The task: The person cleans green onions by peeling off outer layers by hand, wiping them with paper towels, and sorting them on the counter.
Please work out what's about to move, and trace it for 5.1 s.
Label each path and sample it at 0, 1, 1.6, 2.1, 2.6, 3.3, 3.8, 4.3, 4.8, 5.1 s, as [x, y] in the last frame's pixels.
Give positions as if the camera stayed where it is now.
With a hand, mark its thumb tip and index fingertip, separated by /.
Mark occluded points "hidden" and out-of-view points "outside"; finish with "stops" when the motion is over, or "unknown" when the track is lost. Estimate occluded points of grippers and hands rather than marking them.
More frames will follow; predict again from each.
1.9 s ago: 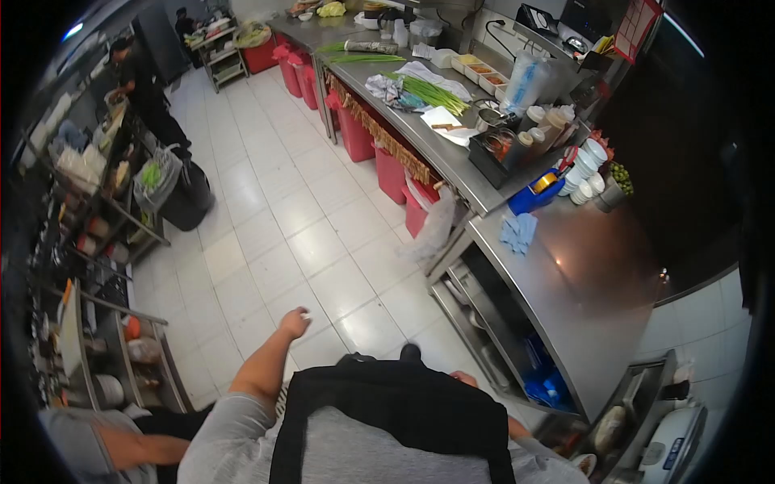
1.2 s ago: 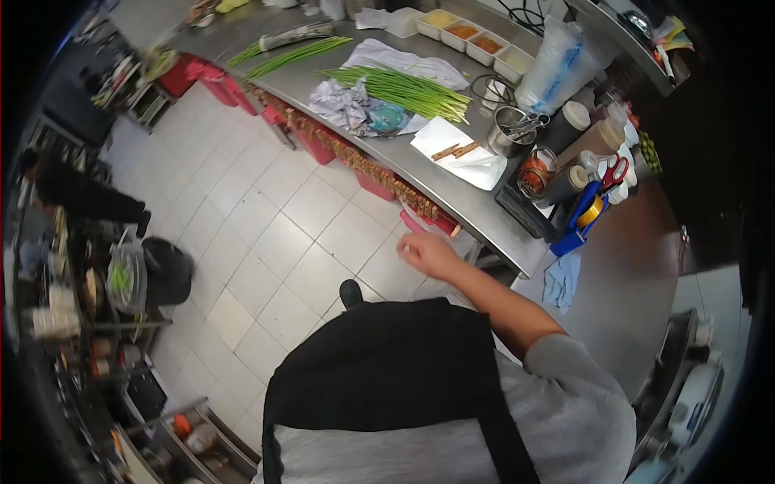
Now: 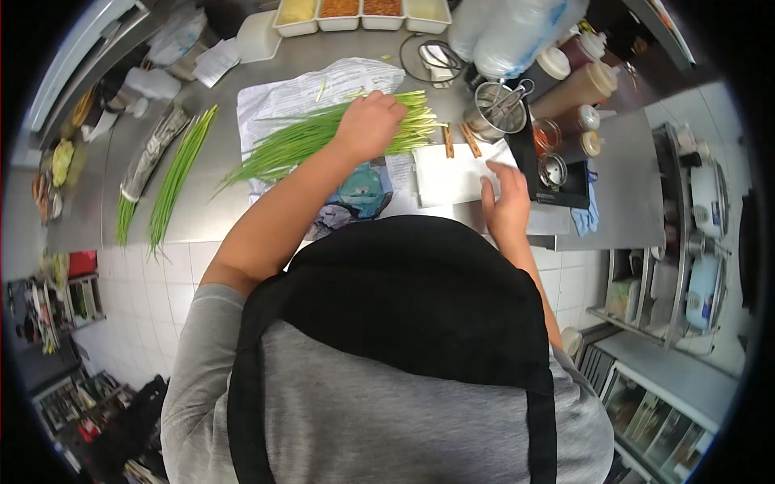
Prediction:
white paper towel: [461, 173] [407, 97] [389, 98] [386, 124] [415, 198] [366, 46] [418, 62] [417, 71] [458, 188] [443, 205]
single green onion: hidden [403, 73] [388, 63] [394, 58] [304, 13] [371, 17] [351, 82] [361, 86] [372, 82] [396, 94]
left hand: [397, 125]/[400, 116] [394, 86]/[397, 83] [381, 82]/[377, 82] [389, 64]/[386, 60] outside [361, 34]/[352, 10] [342, 72]/[353, 87] [350, 103]/[356, 117] [359, 90]/[373, 104] [387, 108]/[388, 108]
right hand: [487, 181]/[491, 164] [439, 71]/[441, 76] [410, 73]/[403, 62] [387, 86]/[391, 84] [404, 173]/[411, 160] [394, 13]/outside [460, 44]/[461, 31] [458, 45]/[465, 35] [481, 179]/[503, 161] [484, 169]/[504, 146]

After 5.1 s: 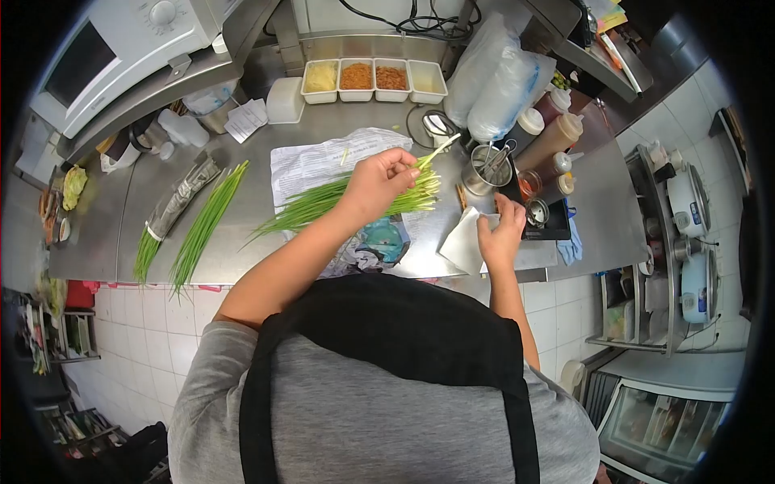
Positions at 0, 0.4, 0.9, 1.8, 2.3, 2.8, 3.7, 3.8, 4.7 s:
single green onion: [423, 162] [435, 179] [432, 177] [410, 183] [400, 187] [259, 161] hidden hidden hidden
left hand: [417, 173]/[417, 172] [429, 187]/[425, 177] [424, 183]/[421, 180] [413, 193]/[415, 198] [402, 196]/[403, 203] [275, 157]/[269, 157] [220, 211]/[210, 189] [221, 209]/[209, 187] [392, 170]/[398, 175]
right hand: [484, 216]/[497, 196] [443, 176]/[441, 169] [434, 180]/[436, 181] [438, 176]/[434, 175] [422, 194]/[419, 186] [421, 163]/[422, 157] [433, 151]/[431, 145] [434, 166]/[431, 159] [472, 223]/[478, 209]

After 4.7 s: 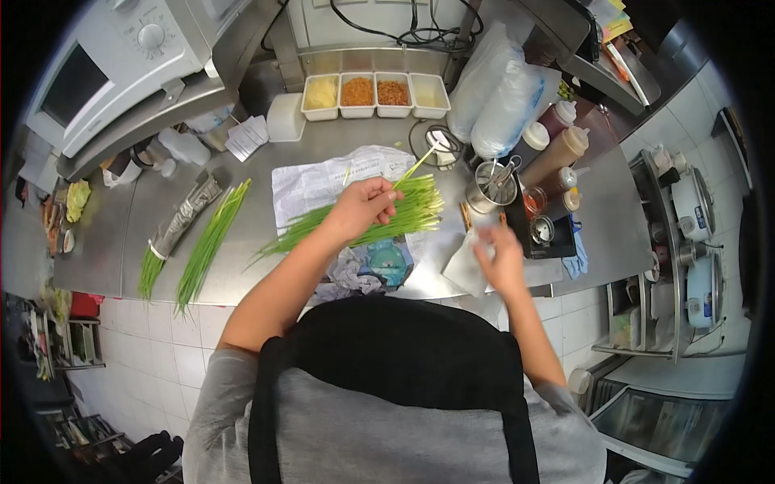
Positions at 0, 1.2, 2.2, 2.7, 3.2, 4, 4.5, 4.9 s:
white paper towel: [469, 263] [425, 237] [396, 219] [374, 253] [380, 280] [403, 206] [470, 216] [508, 238]
single green onion: [401, 180] [414, 196] [371, 205] [379, 203] [305, 150] [400, 240] [209, 226] hidden
left hand: [394, 195]/[400, 200] [409, 212]/[407, 211] [368, 216]/[366, 198] [370, 180]/[372, 180] [291, 130]/[302, 131] [395, 249]/[391, 247] [225, 233]/[206, 210] [274, 205]/[266, 186]
right hand: [476, 246]/[482, 232] [453, 252]/[445, 243] [409, 206]/[400, 205] [381, 225]/[384, 237] [385, 259]/[385, 264] [441, 206]/[431, 192] [508, 218]/[500, 203] [535, 247]/[524, 239]

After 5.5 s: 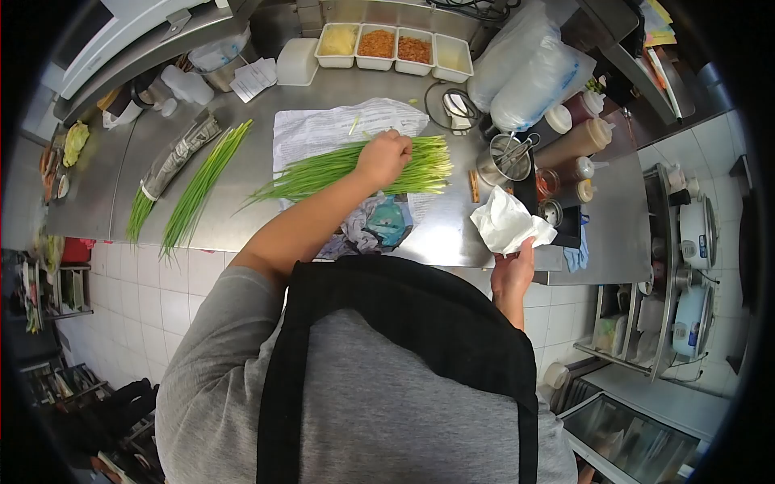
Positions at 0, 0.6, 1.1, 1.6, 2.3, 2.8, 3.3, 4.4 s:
white paper towel: [510, 223] [488, 188] [457, 152] [442, 202] stops
single green onion: hidden [390, 132] [404, 119] [403, 110] [360, 93] [369, 92] [377, 92] [383, 113]
left hand: [407, 158]/[406, 150] [382, 137]/[383, 132] [403, 122]/[409, 130] [395, 116]/[404, 129] [357, 98]/[365, 100] [377, 102]/[377, 108] [374, 98]/[379, 106] [379, 117]/[377, 119]
right hand: [533, 237]/[524, 227] [513, 200]/[503, 189] [488, 159]/[472, 146] [472, 177]/[494, 154] [418, 107]/[415, 103] [390, 84]/[388, 78] [396, 89]/[388, 87] [388, 113]/[390, 115]

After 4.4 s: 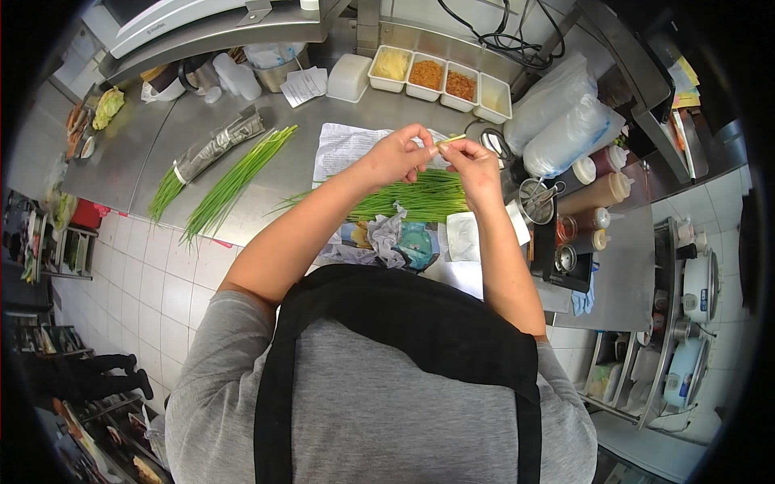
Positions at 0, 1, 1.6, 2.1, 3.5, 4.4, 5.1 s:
single green onion: [436, 145] [407, 159] [386, 140] [399, 153] [403, 165] [396, 153] [393, 157]
left hand: [433, 149]/[429, 150] [396, 151]/[393, 155] [385, 136]/[395, 146] [399, 159]/[410, 157] [402, 169]/[399, 168] [392, 157]/[390, 160] [395, 158]/[395, 160]
right hand: [441, 146]/[441, 148] [469, 147]/[468, 150] [454, 139]/[450, 127] [434, 140]/[436, 135] [410, 166]/[410, 162] [438, 145]/[441, 142] [400, 167]/[403, 161]

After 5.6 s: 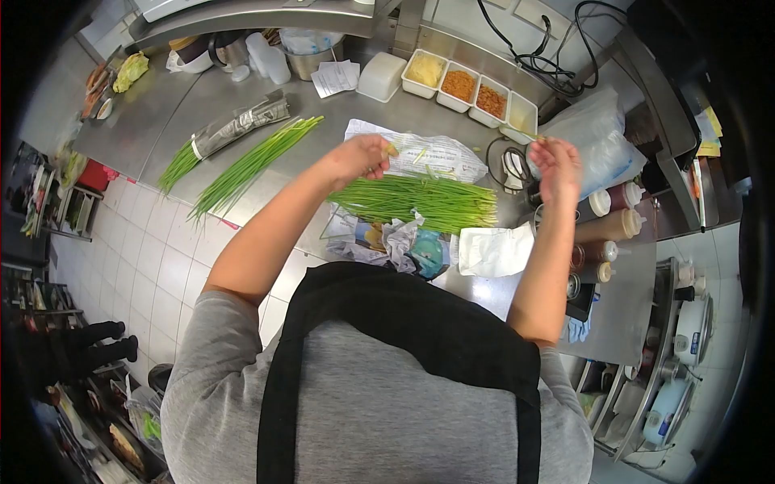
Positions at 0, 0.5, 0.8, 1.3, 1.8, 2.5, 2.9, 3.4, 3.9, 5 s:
white paper towel: [494, 250] [494, 250] [494, 250] [494, 250] [494, 250] [494, 250] [494, 250] [494, 250] [500, 264] [493, 182]
single green onion: [385, 150] [427, 151] [433, 152] [494, 133] [454, 125] [364, 117] [227, 67] [274, 144] hidden hidden
left hand: [387, 157]/[394, 157] [430, 152]/[429, 157] [431, 157]/[431, 167] [380, 131]/[399, 95] [457, 101]/[470, 115] [349, 101]/[363, 102] [237, 79]/[253, 86] [283, 155]/[284, 126] [422, 220]/[430, 210] [464, 179]/[467, 180]
right hand: [551, 139]/[551, 138] [441, 144]/[436, 136] [447, 141]/[443, 140] [530, 123]/[526, 117] [494, 129]/[499, 123] [388, 153]/[391, 147] [431, 141]/[433, 131] [517, 213]/[523, 210] [478, 269]/[487, 255] [477, 178]/[479, 166]

